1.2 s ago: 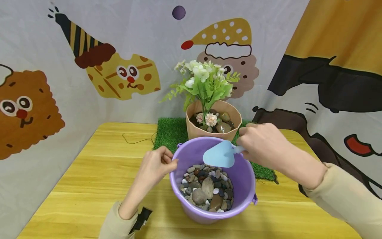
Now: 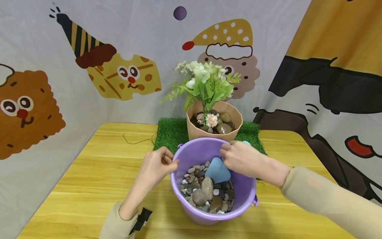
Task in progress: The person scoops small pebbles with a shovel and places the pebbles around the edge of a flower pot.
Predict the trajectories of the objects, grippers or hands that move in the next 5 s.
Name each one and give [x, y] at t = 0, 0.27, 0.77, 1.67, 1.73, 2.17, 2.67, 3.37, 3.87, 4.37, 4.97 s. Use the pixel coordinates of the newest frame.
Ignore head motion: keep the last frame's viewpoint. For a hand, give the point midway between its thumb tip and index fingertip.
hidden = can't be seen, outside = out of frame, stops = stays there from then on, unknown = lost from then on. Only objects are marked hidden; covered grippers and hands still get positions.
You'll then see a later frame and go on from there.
light blue shovel: [219, 170] [219, 172] [221, 175] [216, 178] [216, 178] [210, 187] [212, 181] [216, 170] [219, 163] [221, 158] [223, 152]
large beige stone: [207, 189] [207, 189] [207, 189] [206, 189] [206, 189] [200, 200] [201, 191] [204, 178] [206, 169] [207, 162] [208, 156]
right hand: [231, 160] [232, 160] [232, 162] [225, 167] [225, 168] [220, 176] [224, 170] [231, 161] [236, 155] [238, 151] [241, 147]

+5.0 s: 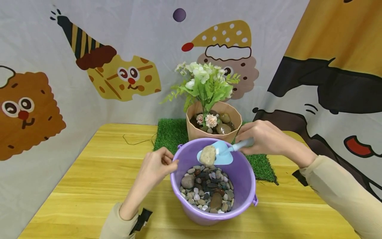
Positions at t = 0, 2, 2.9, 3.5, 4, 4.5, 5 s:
light blue shovel: [222, 152] [220, 131] [213, 126] [211, 126] [217, 138] [218, 154] [218, 167]
large beige stone: [208, 156] [205, 127] [199, 122] [198, 127] stops
right hand: [240, 147] [235, 131] [233, 125] [231, 128] [239, 137] [243, 151] [238, 161]

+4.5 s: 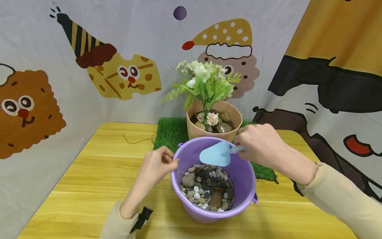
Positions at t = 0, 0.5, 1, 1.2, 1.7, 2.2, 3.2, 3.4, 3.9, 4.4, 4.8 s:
light blue shovel: [219, 153] [219, 166] [216, 175] [210, 178] [210, 178] [214, 174] [211, 175] stops
right hand: [244, 150] [239, 160] [227, 165] [221, 169] [222, 171] [229, 169] [228, 171] [225, 168] stops

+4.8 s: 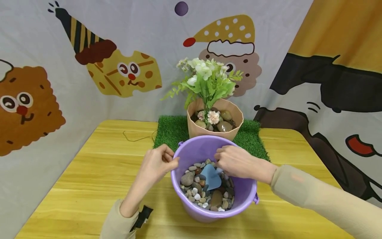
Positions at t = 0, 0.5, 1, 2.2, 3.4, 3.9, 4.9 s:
light blue shovel: [212, 176] [213, 177] [212, 177] [204, 179] [210, 156] [214, 144] [218, 124]
scoopful of small mixed pebbles: hidden hidden hidden [193, 184] [200, 158] [204, 145] [205, 122]
right hand: [224, 168] [226, 170] [227, 171] [219, 172] [230, 153] [233, 144] [236, 127]

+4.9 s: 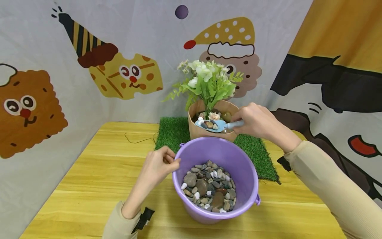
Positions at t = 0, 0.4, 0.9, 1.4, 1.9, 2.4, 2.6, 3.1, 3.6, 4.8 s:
light blue shovel: [218, 125] [214, 122] [210, 120] [207, 121] [207, 119] [213, 127] [217, 145] [220, 173] [216, 181] [215, 182]
scoopful of small mixed pebbles: [206, 123] [203, 120] [199, 119] [199, 119] hidden hidden hidden hidden hidden hidden
right hand: [237, 128] [229, 124] [227, 117] [222, 118] [222, 113] [234, 128] [242, 143] [237, 166] [230, 171] [232, 173]

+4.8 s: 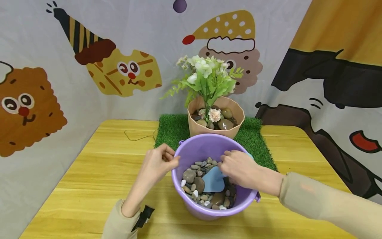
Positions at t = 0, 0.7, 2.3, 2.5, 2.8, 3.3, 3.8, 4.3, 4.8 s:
light blue shovel: [214, 179] [214, 179] [212, 179] [212, 178] [212, 179] [212, 180] [211, 179] [214, 180] [207, 171]
right hand: [231, 171] [228, 170] [225, 170] [224, 170] [226, 169] [227, 172] [224, 172] [229, 170] [221, 165]

